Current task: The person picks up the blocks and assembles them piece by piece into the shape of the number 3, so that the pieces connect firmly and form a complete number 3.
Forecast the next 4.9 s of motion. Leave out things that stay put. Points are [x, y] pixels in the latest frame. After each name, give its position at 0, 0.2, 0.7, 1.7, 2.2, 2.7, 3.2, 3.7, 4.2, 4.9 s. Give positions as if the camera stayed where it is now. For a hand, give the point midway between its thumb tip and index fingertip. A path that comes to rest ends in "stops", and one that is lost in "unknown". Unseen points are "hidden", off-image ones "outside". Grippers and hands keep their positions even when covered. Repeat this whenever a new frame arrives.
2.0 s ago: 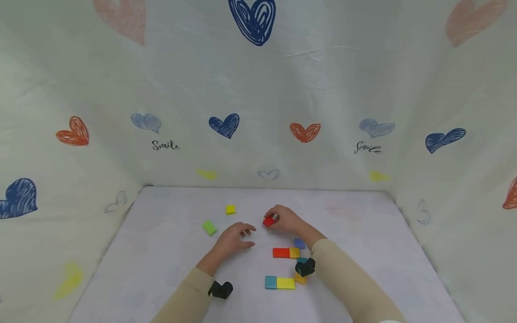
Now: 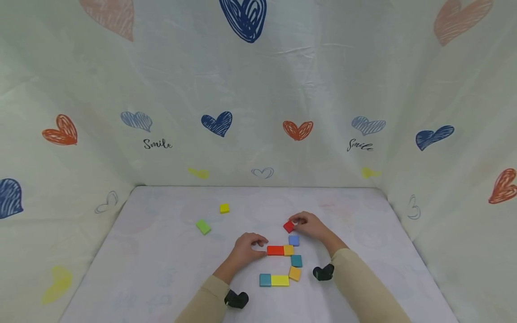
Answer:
left hand: [266, 251] [266, 251] [266, 251] [266, 252] [266, 252] [266, 252] [266, 251] [244, 242] [220, 235] [203, 233]
right hand: [290, 225] [290, 225] [289, 227] [290, 228] [290, 229] [290, 229] [290, 228] [278, 224] [254, 231] [236, 245]

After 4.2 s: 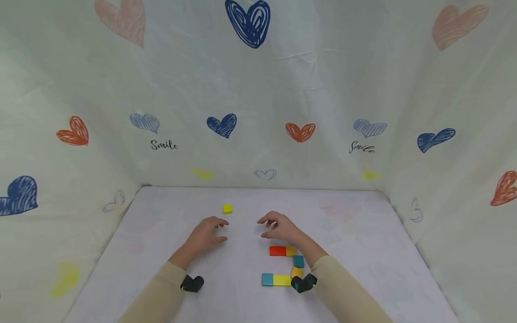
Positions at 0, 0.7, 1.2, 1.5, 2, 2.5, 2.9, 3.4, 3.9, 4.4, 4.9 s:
light green rectangular block: [207, 227] [208, 228] [208, 230] [208, 233] [209, 234] [227, 231] [246, 227] [265, 227] [275, 227] [278, 227] [280, 227]
left hand: [223, 235] [207, 232] [204, 235] [202, 237] [200, 239] [219, 234] [238, 231] [258, 230] [267, 230] [271, 231] [272, 231]
right hand: [257, 231] [239, 244] [237, 249] [237, 250] [240, 248] [258, 238] [276, 234] [289, 232] [294, 234] stops

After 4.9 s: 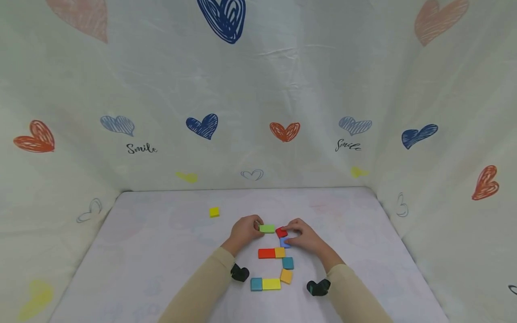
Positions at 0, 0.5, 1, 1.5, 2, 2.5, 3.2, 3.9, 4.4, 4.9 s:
left hand: [260, 233] [258, 233] [257, 231] [258, 230] [258, 229] [247, 222] [218, 220] [206, 215] [208, 215] [213, 217]

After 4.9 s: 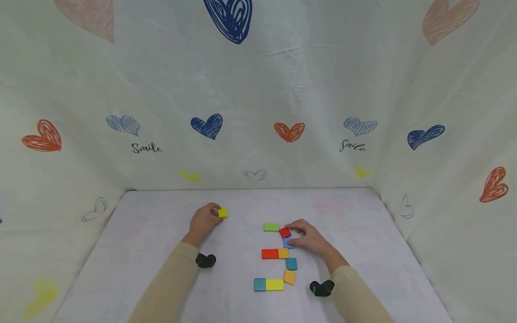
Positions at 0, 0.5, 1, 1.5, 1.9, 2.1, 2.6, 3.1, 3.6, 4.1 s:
yellow square block: [223, 214] [239, 218] [251, 224] [257, 226] stops
left hand: [217, 217] [234, 222] [246, 228] [252, 230] [253, 230] [253, 230] [254, 230] [255, 230] [252, 230] [248, 233]

